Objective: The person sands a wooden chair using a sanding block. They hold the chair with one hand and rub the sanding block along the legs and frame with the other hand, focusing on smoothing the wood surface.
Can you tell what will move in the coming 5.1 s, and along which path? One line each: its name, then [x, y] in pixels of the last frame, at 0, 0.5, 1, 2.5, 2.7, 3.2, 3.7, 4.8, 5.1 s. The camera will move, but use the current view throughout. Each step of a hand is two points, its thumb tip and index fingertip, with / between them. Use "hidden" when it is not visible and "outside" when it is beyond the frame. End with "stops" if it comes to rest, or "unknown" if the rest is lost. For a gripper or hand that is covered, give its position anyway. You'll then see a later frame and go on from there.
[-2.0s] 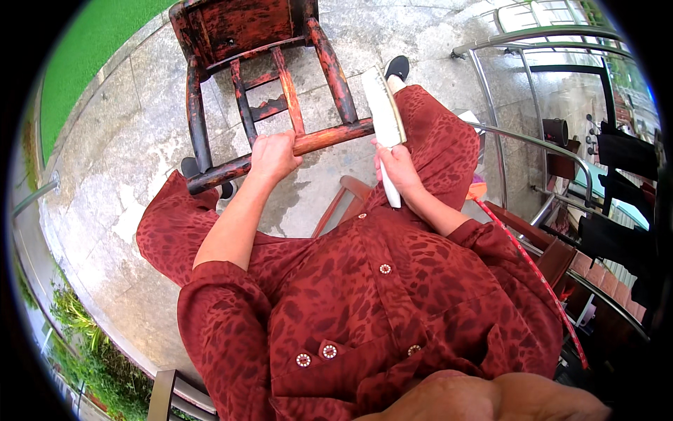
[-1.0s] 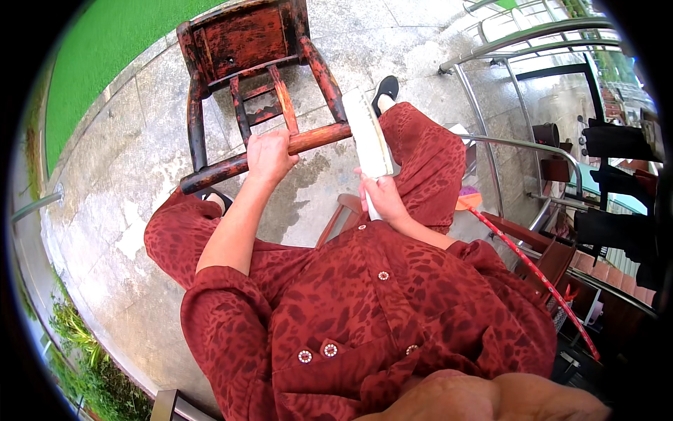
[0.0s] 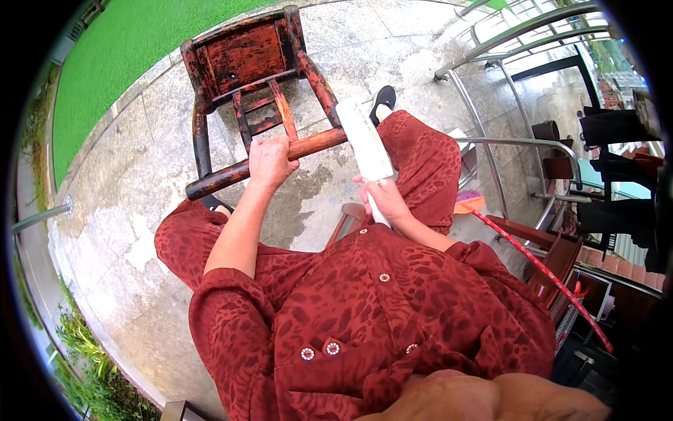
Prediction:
worn red and black wooden chair: [259, 95] [259, 92] [259, 85] [259, 78] [261, 85] [263, 105] [261, 104] [264, 115] [267, 115]
white-handled flat sanding blade: [369, 157] [395, 149] [384, 144] [375, 141] [367, 157] [388, 170] [379, 172] [375, 184] [391, 179]
left hand: [294, 161]/[287, 148] [292, 156]/[283, 144] [289, 138]/[280, 122] [287, 130]/[276, 118] [290, 151]/[281, 138] [301, 185]/[291, 173] [300, 183]/[290, 170] [306, 200]/[295, 187] [309, 201]/[298, 187]
right hand: [366, 178]/[356, 179] [386, 167]/[376, 169] [373, 165]/[365, 164] [367, 166]/[358, 163] [363, 185]/[354, 186] [379, 183]/[370, 188] [373, 194]/[363, 196] [367, 199]/[366, 208] [383, 189]/[377, 194]

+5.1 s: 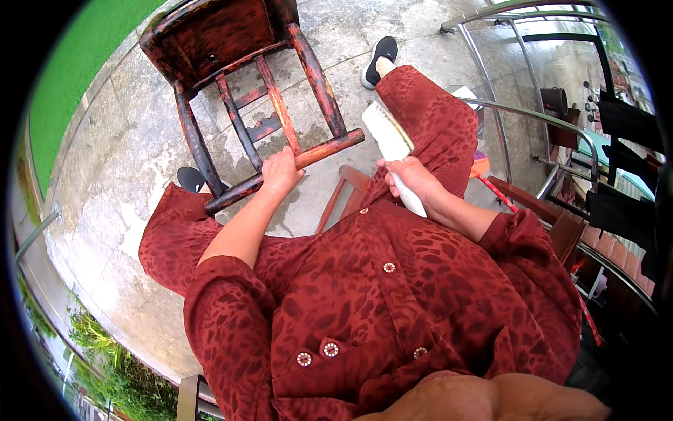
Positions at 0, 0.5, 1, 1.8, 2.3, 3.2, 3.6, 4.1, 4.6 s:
worn red and black wooden chair: [245, 81] [232, 79] [237, 76] [238, 86] [240, 91] [241, 91] [240, 91] [222, 90] [203, 103]
white-handled flat sanding blade: [394, 151] [365, 137] [362, 127] [358, 134] [353, 139] [380, 133] [357, 143] [348, 112] [281, 132]
left hand: [301, 172]/[287, 158] [298, 170]/[285, 156] [295, 166]/[287, 154] [291, 176]/[281, 163] [288, 183]/[279, 169] [290, 181]/[282, 168] [289, 183]/[280, 169] [248, 190]/[244, 175] [188, 210]/[173, 180]
right hand: [385, 162]/[378, 167] [362, 139]/[362, 148] [358, 128]/[358, 133] [352, 144]/[355, 152] [343, 145]/[345, 156] [368, 137]/[374, 146] [355, 152]/[358, 161] [342, 126]/[342, 136] [293, 161]/[306, 170]

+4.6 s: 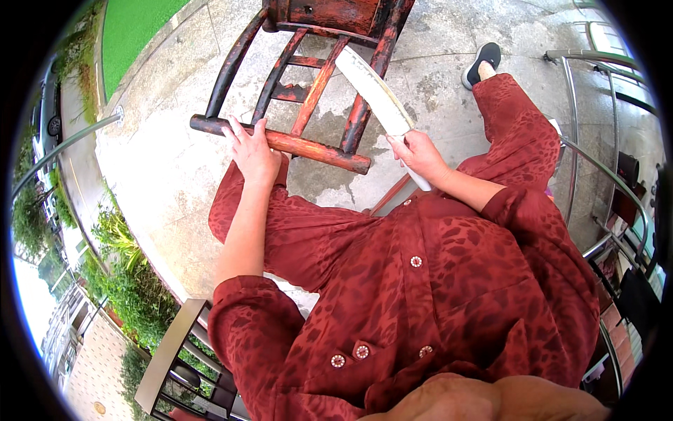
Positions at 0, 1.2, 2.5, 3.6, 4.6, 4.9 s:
worn red and black wooden chair: [313, 55] [304, 30] [297, 32] [296, 30] stops
white-handled flat sanding blade: [385, 108] [371, 96] [365, 148] [362, 143] [358, 143] [355, 141]
left hand: [269, 150]/[263, 118] [222, 70]/[227, 79] [220, 72]/[230, 81] [218, 72]/[227, 79] stops
right hand: [389, 140]/[397, 152] [380, 125]/[381, 139] [412, 145]/[376, 137] [409, 144]/[371, 130] [409, 144]/[369, 129] [405, 141]/[366, 126]

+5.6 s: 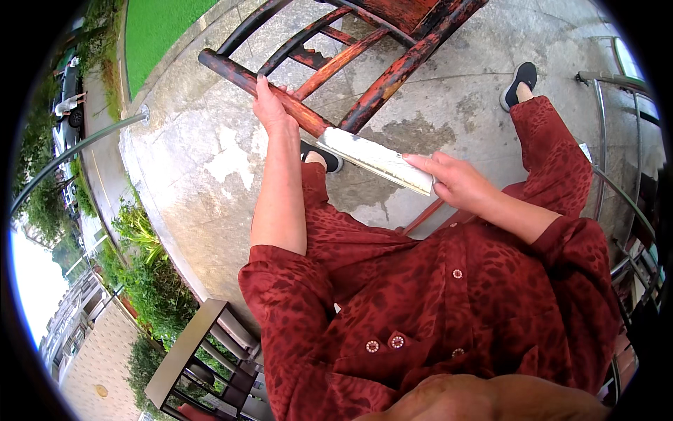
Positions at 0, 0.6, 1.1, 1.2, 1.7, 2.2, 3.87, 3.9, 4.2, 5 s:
white-handled flat sanding blade: [394, 168] [403, 197] [404, 188] [403, 188] [383, 176] [388, 175] [378, 169] [377, 169] [397, 153] [378, 169]
left hand: [261, 77]/[268, 85] [258, 80]/[268, 89] [259, 84]/[269, 93] [258, 86]/[268, 95] [257, 88]/[270, 95] [249, 100]/[274, 98] stops
right hand: [443, 185]/[410, 161] [444, 220]/[417, 187] [444, 206]/[411, 177] [443, 207]/[411, 178] [416, 199]/[387, 165] [423, 189]/[392, 160] [418, 180]/[380, 153] [420, 182]/[383, 155] [433, 172]/[397, 142] [417, 180]/[384, 152]

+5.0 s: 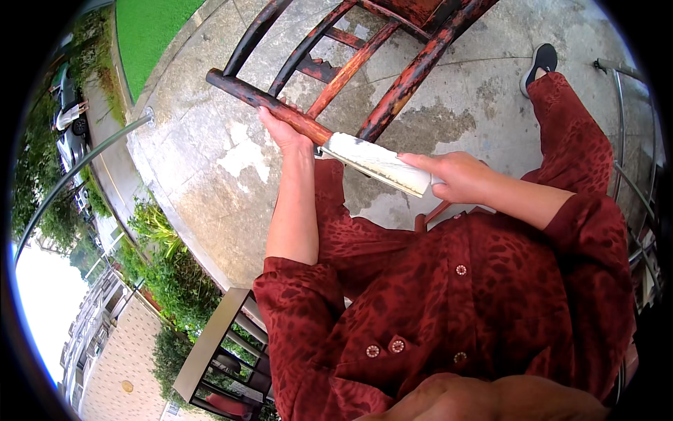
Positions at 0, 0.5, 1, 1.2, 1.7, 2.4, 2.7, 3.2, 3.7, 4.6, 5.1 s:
worn red and black wooden chair: [350, 36] [349, 36] [350, 34] [351, 34] [350, 34] [358, 26] [358, 24] [360, 19] [357, 19] [360, 17] [360, 11]
white-handled flat sanding blade: [397, 173] [405, 178] [404, 184] [382, 166] [395, 173] [454, 73] [451, 70] [446, 62] [464, 45] [427, 102] [467, 46]
left hand: [259, 106]/[283, 99] [258, 108]/[281, 100] [257, 105]/[281, 99] [257, 105]/[282, 99] [257, 102]/[282, 97] [256, 99]/[279, 94] [257, 97]/[283, 92] [254, 95]/[280, 89] [251, 93]/[277, 89] [278, 83]/[286, 90] [279, 71]/[285, 77]
right hand: [437, 183]/[403, 155] [446, 189]/[409, 162] [445, 198]/[410, 168] [423, 185]/[389, 151] [430, 192]/[400, 158] [479, 114]/[459, 79] [479, 100]/[459, 68] [471, 97]/[451, 63] [483, 70]/[473, 42] [447, 116]/[446, 106] [481, 78]/[479, 69]

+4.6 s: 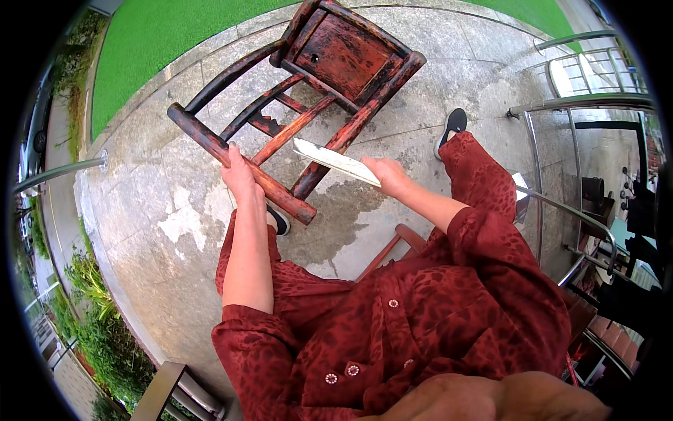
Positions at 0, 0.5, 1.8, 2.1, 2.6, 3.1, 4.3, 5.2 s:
worn red and black wooden chair: [303, 95] [304, 89] [302, 92] [303, 93] [298, 93] [307, 87] [319, 87] [315, 88]
white-handled flat sanding blade: [350, 167] [386, 119] [368, 147] [389, 120] [364, 148] [389, 120] [370, 117] [367, 107]
right hand: [367, 178]/[366, 170] [397, 145]/[396, 137] [393, 155]/[386, 151] [414, 138]/[409, 135] [397, 146]/[390, 145] [408, 139]/[407, 137] [370, 142]/[370, 138] [364, 135]/[362, 135]

